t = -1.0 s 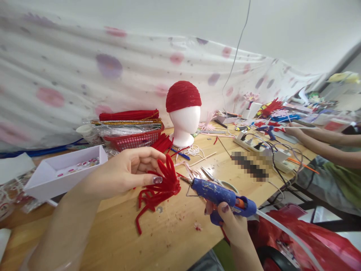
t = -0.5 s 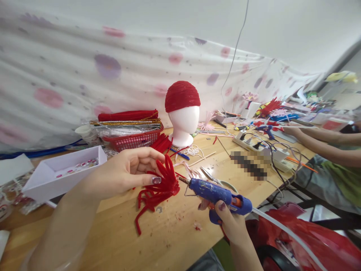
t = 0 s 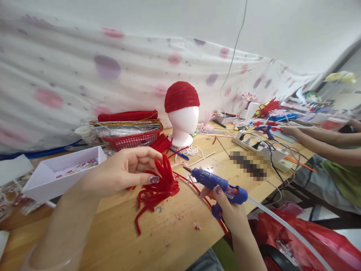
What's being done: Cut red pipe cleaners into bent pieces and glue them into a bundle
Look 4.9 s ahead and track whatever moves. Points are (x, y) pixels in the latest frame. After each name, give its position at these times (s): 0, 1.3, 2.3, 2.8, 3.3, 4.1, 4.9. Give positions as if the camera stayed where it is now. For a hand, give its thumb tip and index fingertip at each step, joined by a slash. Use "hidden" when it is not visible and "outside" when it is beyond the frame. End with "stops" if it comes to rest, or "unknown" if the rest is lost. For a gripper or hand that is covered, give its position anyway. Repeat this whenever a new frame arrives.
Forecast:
red pipe cleaner bundle: (165, 179) (140, 155) (135, 158) (144, 161) (155, 160) stops
bent red pipe cleaner piece: hidden hidden (182, 174) (183, 144) (171, 147) (169, 143) (167, 146)
left hand: (158, 180)/(164, 163) (135, 156)/(140, 142) (133, 160)/(135, 144) (139, 159)/(143, 145) (152, 156)/(154, 145) stops

